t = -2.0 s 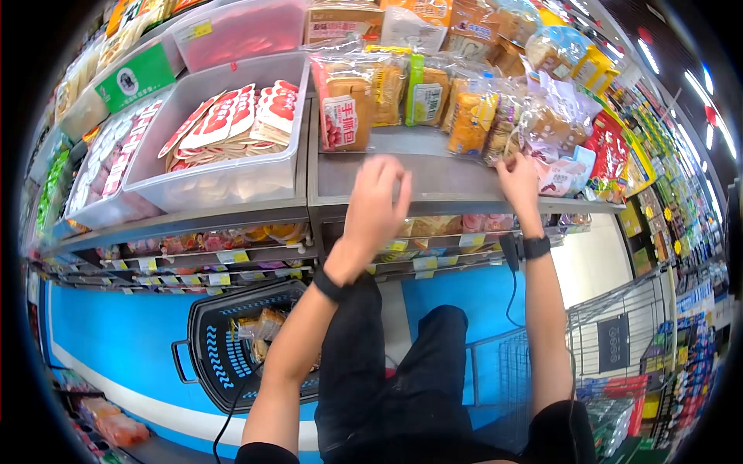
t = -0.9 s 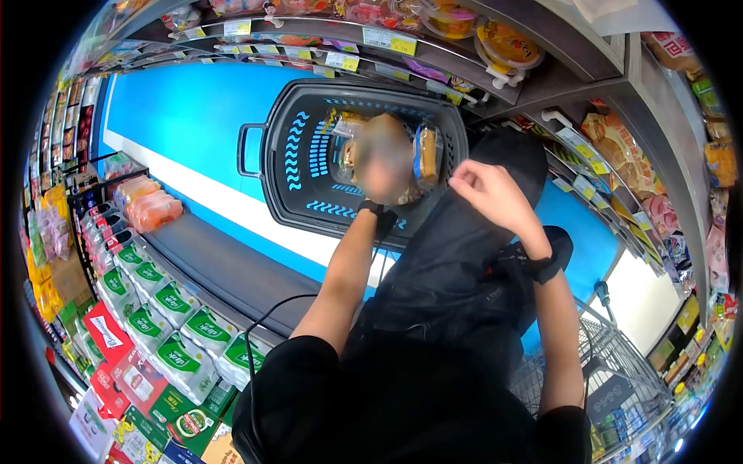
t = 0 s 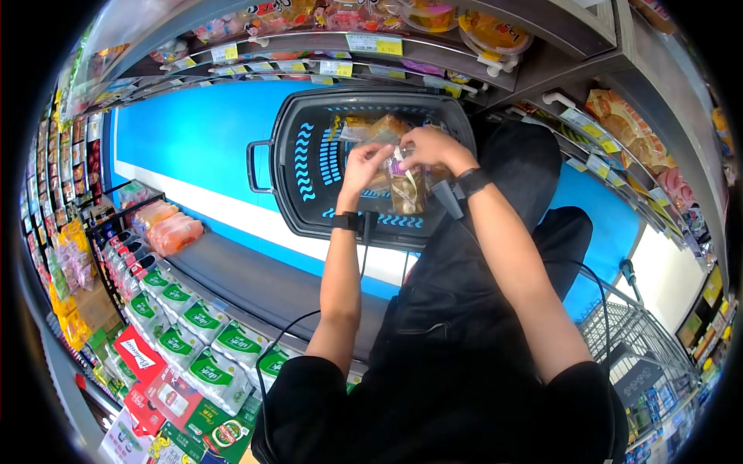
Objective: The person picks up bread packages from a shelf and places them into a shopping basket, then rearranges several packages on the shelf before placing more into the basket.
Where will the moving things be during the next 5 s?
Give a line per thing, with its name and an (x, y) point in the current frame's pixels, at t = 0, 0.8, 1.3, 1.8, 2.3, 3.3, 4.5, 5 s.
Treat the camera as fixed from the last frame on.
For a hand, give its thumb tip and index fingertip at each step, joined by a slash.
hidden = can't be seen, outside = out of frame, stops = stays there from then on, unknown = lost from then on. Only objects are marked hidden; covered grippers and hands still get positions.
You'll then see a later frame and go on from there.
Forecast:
purple-label bread package: (405, 183) (425, 161) (462, 178) (704, 264) hidden hidden hidden hidden
blue-label bread package: (416, 160) (391, 173) (358, 174) (606, 302) hidden hidden hidden hidden
left hand: (391, 146)/(392, 149) (428, 156)/(433, 156) (366, 217)/(368, 174) (521, 349)/(574, 248) unknown
right hand: (404, 165)/(404, 146) (422, 128)/(427, 126) (516, 121)/(503, 116) unknown

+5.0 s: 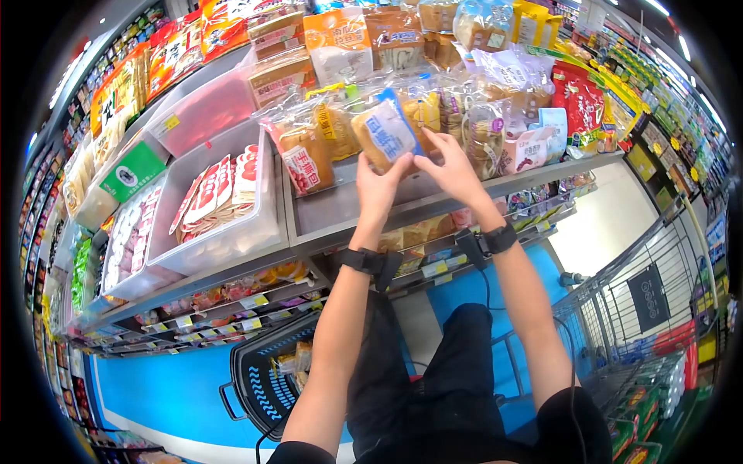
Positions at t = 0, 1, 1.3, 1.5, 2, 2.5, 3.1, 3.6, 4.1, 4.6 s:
blue-label bread package: (389, 131) (432, 128) (435, 135) stops
blue-label bread package: hidden hidden hidden hidden (306, 364) (321, 358) (304, 361) (300, 355) (291, 325) (411, 204)
green-label bread package: hidden hidden hidden hidden hidden (292, 376) (293, 375) (295, 377) (266, 367) (302, 282)
left hand: (409, 154)/(387, 145) (406, 137)/(399, 139) (387, 193)/(396, 216) (349, 313)/(354, 318) (310, 369)/(302, 366) (299, 339)/(298, 342) (296, 374)/(288, 377) (295, 378)/(293, 382) (253, 376)/(257, 383) (247, 270)/(270, 284)
right hand: (418, 156)/(428, 125) (427, 159)/(467, 141) (439, 205)/(452, 180) (437, 233)/(436, 223) (303, 359)/(308, 355) (306, 342)/(314, 340) (300, 353)/(306, 352) (296, 342)/(303, 343) (289, 308)/(302, 314) (454, 144)/(465, 172)

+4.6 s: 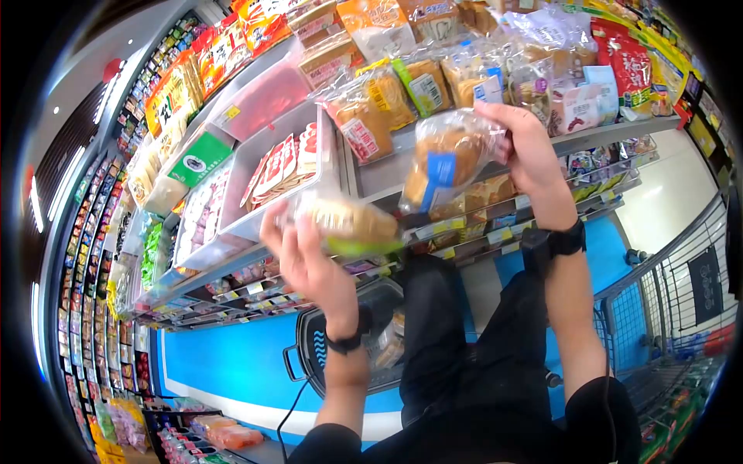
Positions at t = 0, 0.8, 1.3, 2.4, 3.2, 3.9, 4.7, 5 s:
blue-label bread package: (448, 158) (483, 116) (499, 111) (507, 120) stops
green-label bread package: (346, 225) (427, 133) (430, 138) (426, 124) (429, 93) (428, 93) (419, 101) (403, 120)
left hand: (301, 218)/(322, 231) (413, 95)/(412, 107) (414, 95)/(413, 105) (395, 108)/(381, 90) (427, 103)/(407, 103) (425, 101)/(406, 106) (414, 80)/(405, 83) (383, 121)/(378, 127)
right hand: (481, 99)/(495, 125) (499, 66)/(521, 70) (482, 122)/(523, 100) (418, 134)/(450, 104) (427, 138)/(426, 123) (431, 134)/(437, 125) (419, 135)/(432, 146) (430, 123)/(435, 131)

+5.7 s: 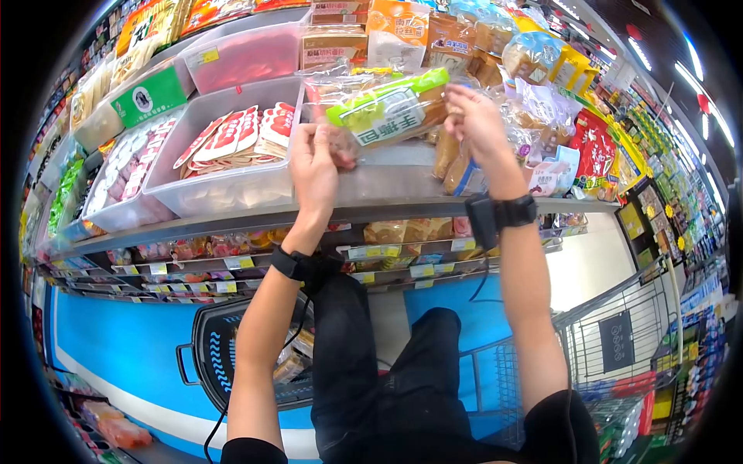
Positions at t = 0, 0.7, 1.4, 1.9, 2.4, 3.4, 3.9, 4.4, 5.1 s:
green-label bread package: (388, 110) (414, 120) (412, 121) (403, 121) (414, 129) (408, 132) stops
yellow-label orange bread package: hidden hidden hidden hidden hidden (243, 358) (280, 361) (290, 358) (285, 321)
left hand: (322, 122)/(332, 130) (405, 164)/(397, 175) (398, 156)/(396, 158) (391, 165)/(390, 159) (398, 183)/(393, 156) (293, 306)/(342, 291) (283, 352)/(280, 351) (286, 351)/(284, 355) (270, 326)/(276, 329)
right hand: (451, 87)/(441, 84) (422, 67)/(425, 69) (422, 68)/(424, 70) (419, 66)/(418, 67) (422, 72)/(420, 70) (308, 320)/(304, 296) (330, 311)/(343, 321) (326, 293)/(335, 306) (282, 314)/(294, 323)

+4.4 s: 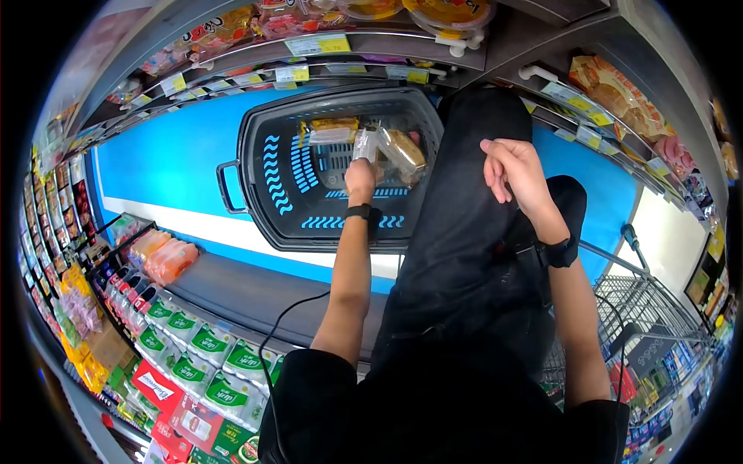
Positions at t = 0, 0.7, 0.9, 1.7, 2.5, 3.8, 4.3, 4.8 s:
green-label bread package: (402, 151) hidden hidden (373, 152) (442, 233) (509, 236) (513, 261) (585, 302)
yellow-label orange bread package: (374, 174) (391, 152) (398, 139) (413, 125) (681, 340) hidden hidden hidden
left hand: (370, 163)/(365, 165) (361, 149)/(369, 154) (393, 144)/(385, 158) (373, 156)/(375, 166) (397, 250)/(422, 203) (453, 240)/(463, 238) (459, 268)/(454, 282) (526, 340)/(526, 334)
right hand: (485, 138)/(495, 170) (384, 133)/(401, 148) (417, 110)/(433, 132) (421, 100)/(430, 120) (701, 298)/(687, 296) unknown

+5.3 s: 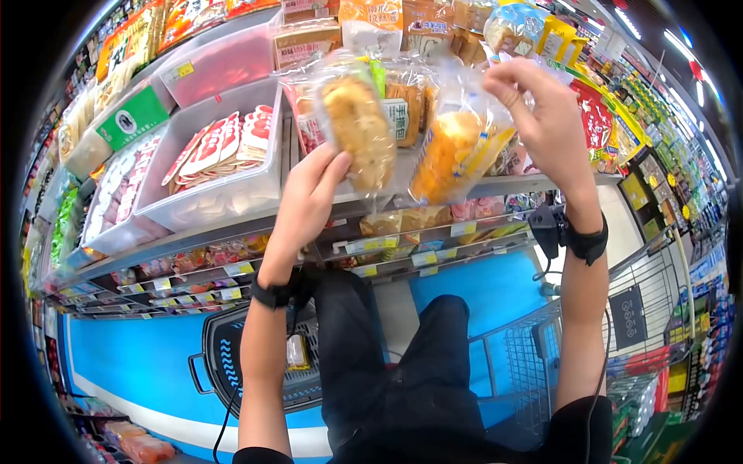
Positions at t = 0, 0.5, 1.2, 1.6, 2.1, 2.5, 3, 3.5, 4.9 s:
green-label bread package: (402, 114) (402, 114) (402, 114) hidden hidden hidden hidden hidden (377, 116)
green-label bread package: (355, 128) (407, 149) (393, 128) (396, 127) (385, 109) (369, 112) (390, 135) (391, 135) (383, 167)
yellow-label orange bread package: (457, 151) (465, 170) (458, 162) (452, 163) (453, 175) (458, 188) (456, 198) (446, 221) (488, 149)
left hand: (346, 151)/(348, 163) (372, 133)/(360, 127) (378, 117)/(359, 110) (400, 152)/(366, 124) (354, 107)/(356, 73) (389, 135)/(399, 128) (390, 102)/(431, 59) (409, 120)/(414, 81) (379, 175)/(385, 134)
right hand: (494, 83)/(495, 74) (496, 124)/(497, 120) (488, 113)/(491, 111) (483, 115)/(485, 112) (484, 125)/(484, 122) (485, 140)/(487, 138) (482, 153)/(484, 151) (470, 180)/(470, 177) (541, 104)/(536, 103)

